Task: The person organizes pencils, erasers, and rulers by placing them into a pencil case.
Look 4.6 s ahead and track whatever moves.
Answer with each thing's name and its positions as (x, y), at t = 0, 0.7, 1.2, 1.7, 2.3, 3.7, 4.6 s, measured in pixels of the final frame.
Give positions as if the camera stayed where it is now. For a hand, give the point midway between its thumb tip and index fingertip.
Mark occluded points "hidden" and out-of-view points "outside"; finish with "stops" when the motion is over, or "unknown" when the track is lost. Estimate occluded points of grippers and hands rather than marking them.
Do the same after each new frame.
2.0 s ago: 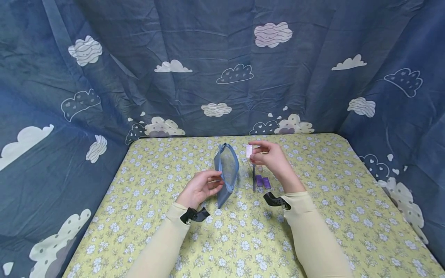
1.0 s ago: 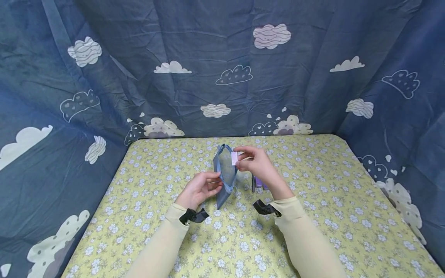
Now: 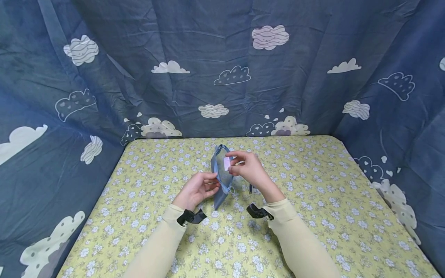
pale pink eraser: (227, 164) (226, 165) (226, 167) hidden hidden (218, 177) (218, 177)
right hand: (233, 161) (233, 163) (232, 164) (233, 164) (237, 159) (263, 159) (268, 176)

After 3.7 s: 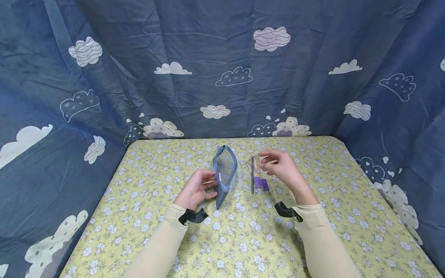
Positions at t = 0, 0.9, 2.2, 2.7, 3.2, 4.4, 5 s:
right hand: (265, 160) (270, 176) (269, 181) (269, 183) (270, 184) (272, 179) (271, 175)

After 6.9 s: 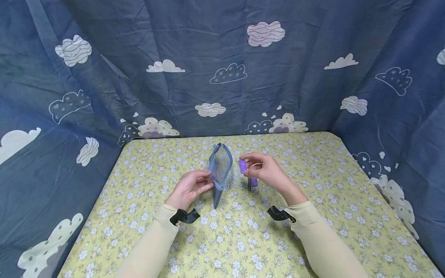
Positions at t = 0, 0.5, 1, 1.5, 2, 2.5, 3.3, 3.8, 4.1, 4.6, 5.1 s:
purple eraser: (243, 166) (237, 163) (232, 159) (226, 156) (223, 156) (222, 158) (221, 159) (221, 160) (216, 174) stops
right hand: (249, 165) (244, 162) (238, 159) (231, 155) (230, 156) stops

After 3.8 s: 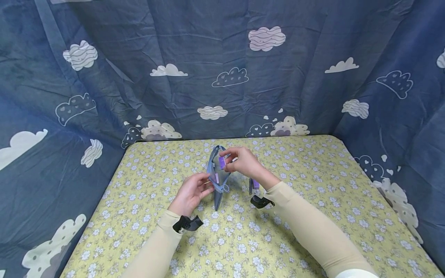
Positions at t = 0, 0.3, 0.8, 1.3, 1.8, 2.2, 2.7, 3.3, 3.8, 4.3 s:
purple eraser: (222, 162) (218, 176) stops
right hand: (228, 161) (228, 160) (227, 159) (229, 159) (236, 158) (243, 157) (253, 157) (261, 164) (263, 173) (264, 178)

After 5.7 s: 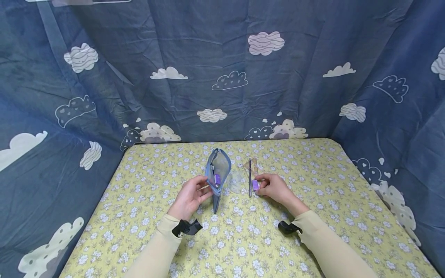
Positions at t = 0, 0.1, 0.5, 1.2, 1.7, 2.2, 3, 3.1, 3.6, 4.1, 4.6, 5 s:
purple eraser: (255, 185) (255, 185) (256, 186) (258, 185) (259, 185) (258, 183) (257, 179) (257, 178) (254, 176) (252, 171) (248, 165) (243, 162)
right hand: (261, 185) (261, 185) (261, 185) (263, 186) (264, 184) (263, 183) (262, 177) (262, 177) (261, 175) (259, 170) (255, 164) (250, 161)

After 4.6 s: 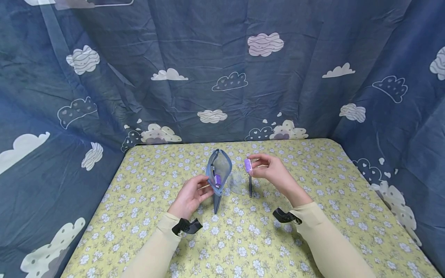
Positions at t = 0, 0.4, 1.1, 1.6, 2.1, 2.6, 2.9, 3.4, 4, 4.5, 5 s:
purple eraser: (248, 165) (243, 162) (233, 163) (228, 167) (223, 171) (220, 175) (220, 176) (219, 184) stops
right hand: (255, 165) (250, 161) (241, 162) (235, 166) (230, 170) (228, 173) (227, 175) (230, 169) (240, 157) (249, 153) (253, 154)

